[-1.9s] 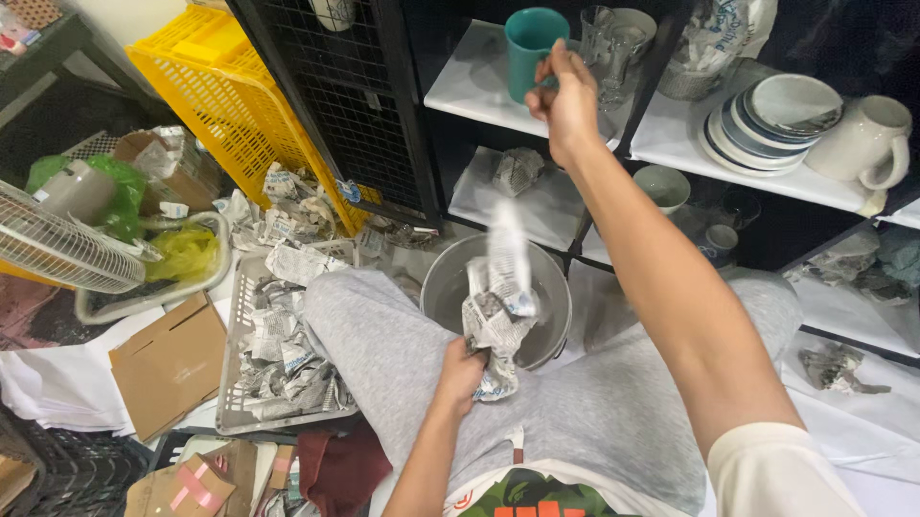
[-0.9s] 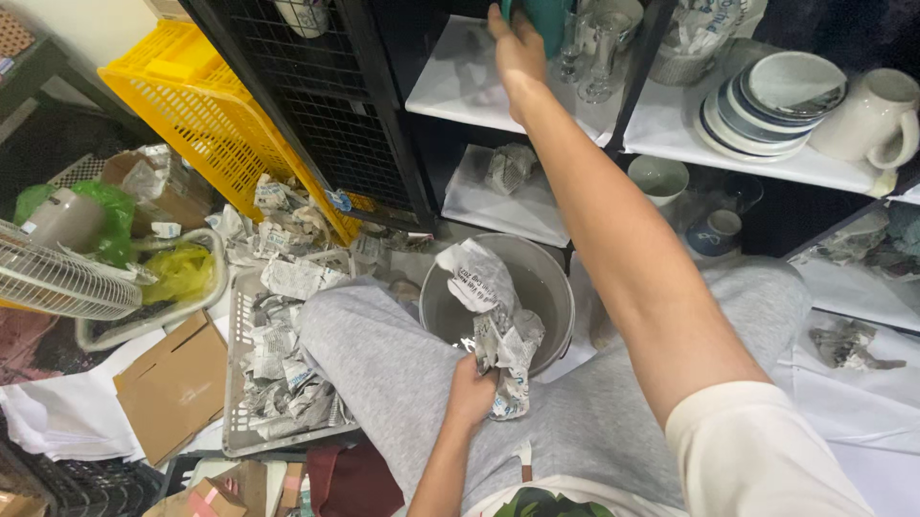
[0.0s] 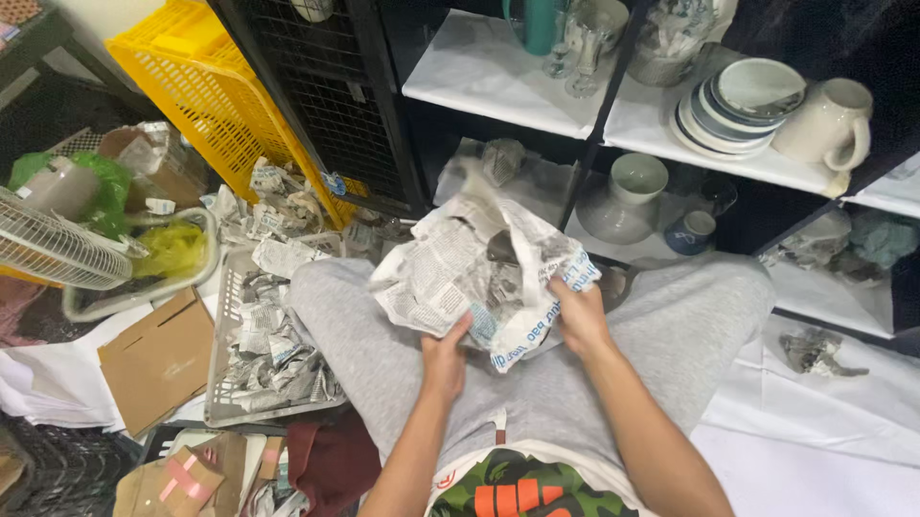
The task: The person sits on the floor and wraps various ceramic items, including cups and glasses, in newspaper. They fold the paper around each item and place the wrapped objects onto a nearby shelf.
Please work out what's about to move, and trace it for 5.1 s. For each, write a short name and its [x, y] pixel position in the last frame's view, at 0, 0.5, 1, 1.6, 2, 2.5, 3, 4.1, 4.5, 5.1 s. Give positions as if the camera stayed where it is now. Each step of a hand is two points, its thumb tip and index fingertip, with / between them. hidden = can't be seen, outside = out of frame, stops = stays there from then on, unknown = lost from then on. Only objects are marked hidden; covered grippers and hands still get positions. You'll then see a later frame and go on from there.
crumpled newspaper sheet: [482, 273] [516, 288] [513, 301] [488, 290] [477, 346] [494, 355] [487, 337] [489, 336] [517, 337] [509, 344]
left hand: [465, 321]/[446, 301] [398, 296]/[422, 269] [465, 334]/[458, 278] [428, 338]/[432, 323] [407, 312]/[418, 307] [447, 349]/[417, 282] [417, 333]/[426, 311] [428, 384]/[410, 295] [473, 375]/[467, 306] [485, 335]/[476, 292]
right hand: [548, 284]/[547, 268] [575, 281]/[567, 269] [566, 288]/[565, 268] [576, 330]/[563, 285] [576, 312]/[577, 292] [545, 317]/[554, 284] [545, 314]/[542, 298] [568, 336]/[556, 303] [569, 337]/[534, 322] [528, 331]/[511, 320]

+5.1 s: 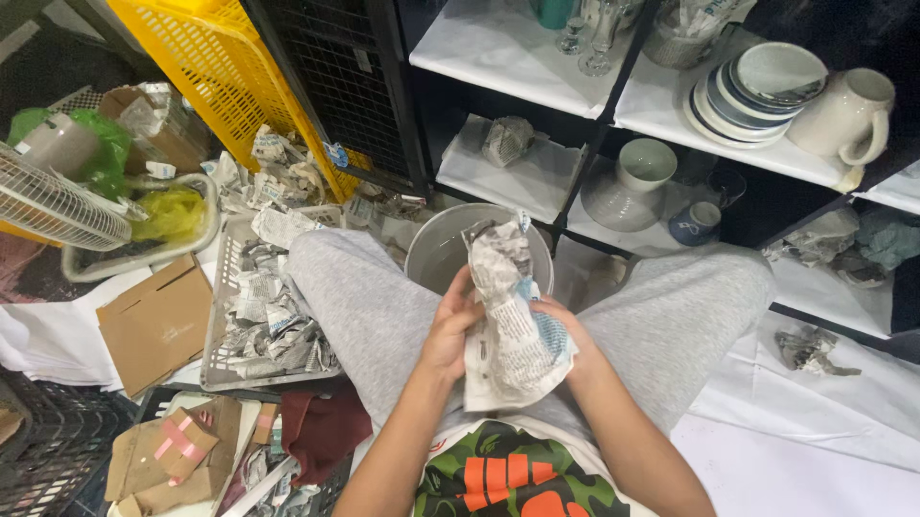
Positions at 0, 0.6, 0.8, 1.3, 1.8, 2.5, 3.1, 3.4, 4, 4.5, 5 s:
crumpled newspaper sheet: [510, 316] [491, 313] [491, 309] [515, 308] [518, 386] [527, 341] [511, 279] [495, 283] [512, 276] [506, 301] [508, 302]
left hand: [486, 305]/[480, 262] [473, 294]/[474, 271] [469, 292]/[464, 273] [462, 285]/[475, 271] [526, 341]/[475, 335] [506, 332]/[529, 284] [495, 291]/[490, 265] [481, 296]/[476, 268] [500, 317]/[477, 258] [488, 308]/[478, 294] [497, 316]/[491, 283]
right hand: [530, 305]/[514, 293] [509, 310]/[486, 308] [542, 281]/[522, 271] [537, 280]/[526, 283] [502, 356]/[511, 341] [541, 297]/[536, 275] [527, 288]/[543, 237] [509, 306]/[515, 278] [531, 274]/[545, 279] [515, 310]/[519, 287] [518, 294]/[523, 284]

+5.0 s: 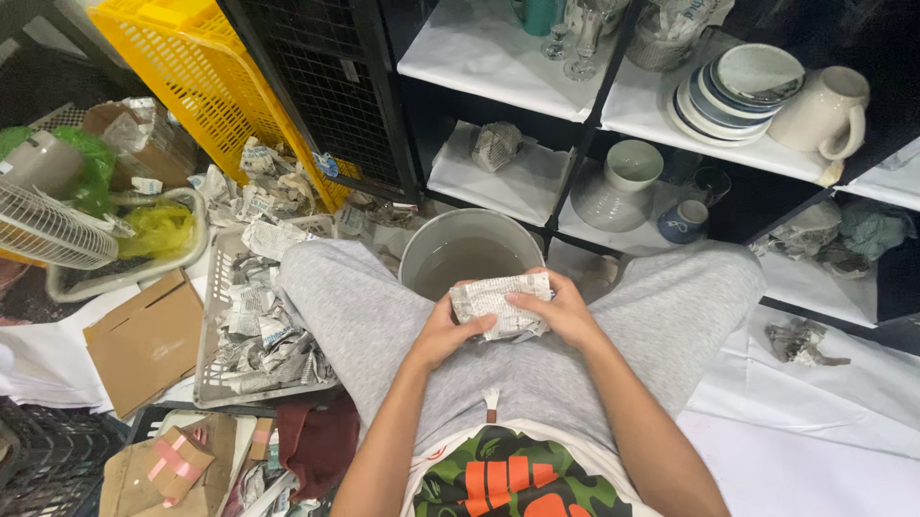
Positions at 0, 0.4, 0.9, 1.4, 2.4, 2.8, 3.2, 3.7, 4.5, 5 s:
crumpled newspaper sheet: [502, 304] [496, 304] [509, 324] [494, 281] [499, 319] [487, 321] [492, 323] [407, 328] [354, 370] [318, 343]
left hand: [491, 319]/[484, 286] [483, 310]/[490, 304] [486, 315]/[494, 313] [477, 301]/[471, 282] [468, 295]/[484, 295] [474, 319]/[480, 292] [476, 319]/[489, 299] [382, 331]/[352, 287] [350, 365]/[346, 355] [321, 348]/[318, 330]
right hand: [512, 296]/[516, 286] [514, 306]/[509, 286] [524, 324]/[517, 306] [501, 294]/[503, 277] [520, 322]/[492, 309] [505, 318]/[485, 315] [501, 322]/[495, 312] [426, 323]/[420, 311] [367, 355]/[357, 353] [372, 354]/[360, 354]

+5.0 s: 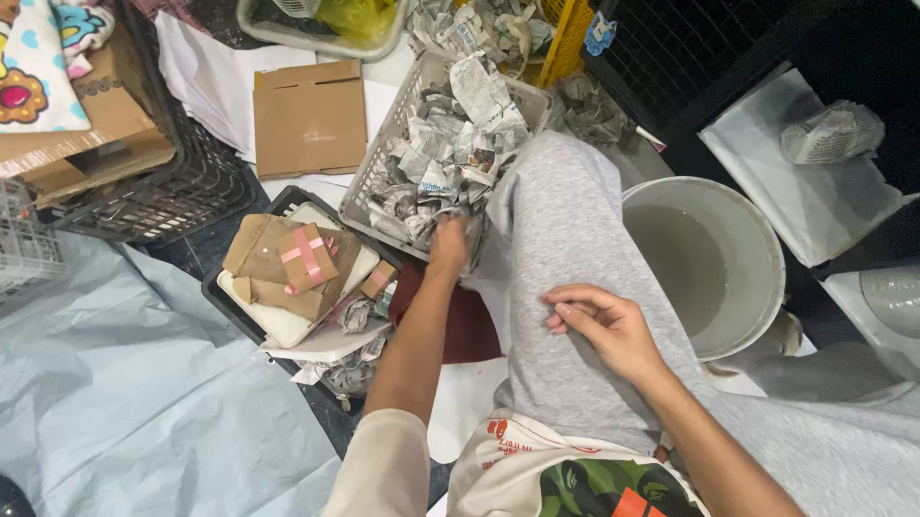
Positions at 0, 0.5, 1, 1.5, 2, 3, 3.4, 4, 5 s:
newspaper-wrapped cup: [832, 135] [832, 135] [832, 135] [832, 135] [780, 148] [758, 271] [777, 325] [735, 327] [720, 305]
left hand: [460, 237]/[467, 217] [489, 240]/[480, 229] [630, 177]/[634, 162] [706, 257]/[717, 249] [700, 249]/[706, 242] [728, 230]/[736, 252] [729, 311]/[738, 284] [711, 302]/[710, 289] [695, 286]/[692, 267]
right hand: [565, 312]/[551, 301] [566, 306]/[551, 296] [705, 245]/[691, 237] [762, 185]/[849, 159] [746, 172]/[802, 141] [703, 305]/[750, 244] [718, 353]/[767, 302] [733, 348]/[751, 325] [724, 336]/[738, 321]

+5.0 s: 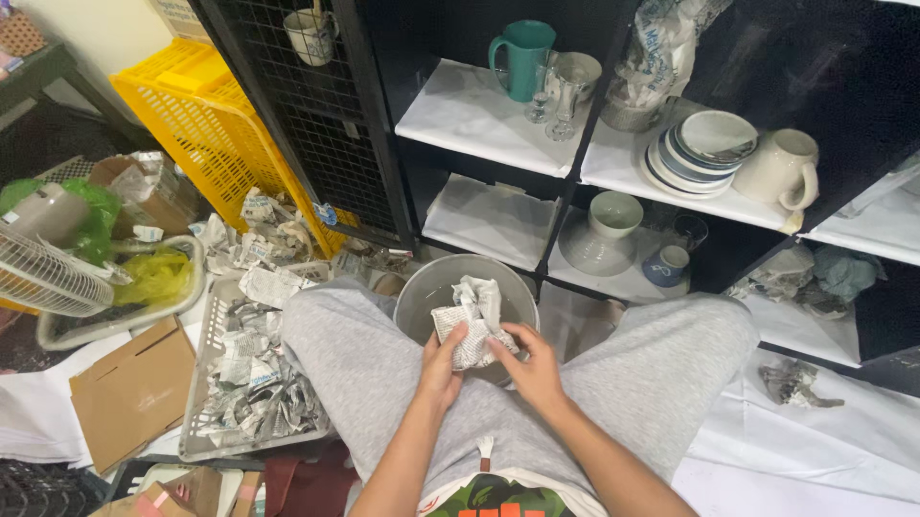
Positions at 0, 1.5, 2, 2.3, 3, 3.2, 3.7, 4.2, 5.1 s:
newspaper-wrapped cup: [469, 330] [454, 331] [474, 342] [483, 346] [485, 352] [486, 361] [480, 356] [487, 373] [488, 377]
left hand: [459, 327]/[460, 315] [427, 315]/[450, 310] [452, 325]/[460, 317] [464, 336]/[467, 323] [456, 341]/[474, 330] [462, 349]/[480, 336] [432, 337]/[456, 328] [478, 368]/[486, 332] [482, 385]/[490, 328]
right hand: [494, 348]/[500, 332] [465, 411]/[464, 403] [517, 331]/[540, 291] [512, 331]/[506, 325] [538, 312]/[552, 285] [515, 326]/[527, 294] [532, 332]/[529, 329] [513, 356]/[496, 321] [526, 342]/[517, 325]

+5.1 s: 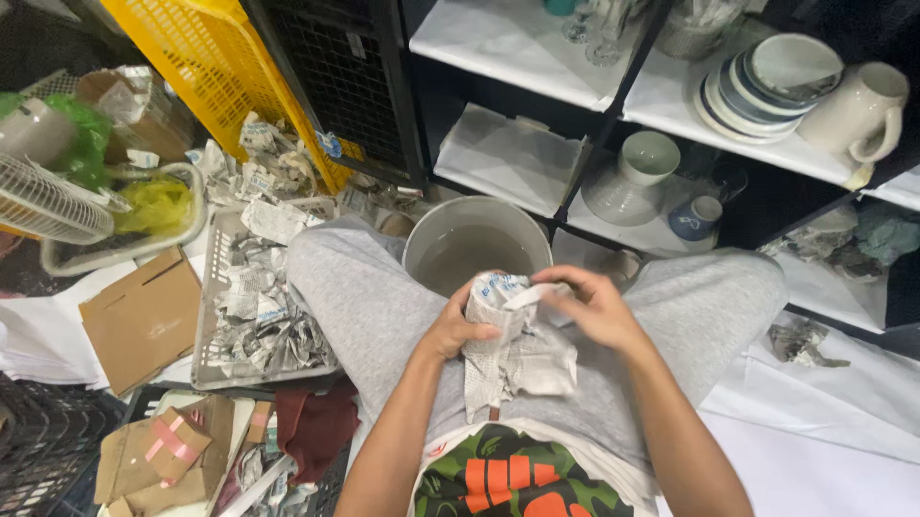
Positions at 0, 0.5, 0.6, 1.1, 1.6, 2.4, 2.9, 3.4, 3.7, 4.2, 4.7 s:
newspaper-wrapped cup: [507, 333] [511, 343] [515, 340] [515, 323] [506, 310] [510, 308] [506, 302] [512, 312] [514, 310] [512, 312] [513, 301]
left hand: [494, 336]/[503, 277] [496, 346]/[505, 290] [497, 346]/[508, 293] [495, 340]/[500, 288] [507, 332]/[501, 276] [511, 328]/[503, 276] [514, 325]/[504, 280] stops
right hand: [544, 294]/[534, 276] [532, 301]/[524, 296] [532, 274]/[526, 274] [533, 256]/[547, 239] [508, 279]/[509, 273] [513, 265]/[510, 247] [509, 237]/[522, 243] [516, 255]/[514, 244] [526, 256]/[517, 246] [515, 277]/[516, 262] [515, 233]/[511, 225]

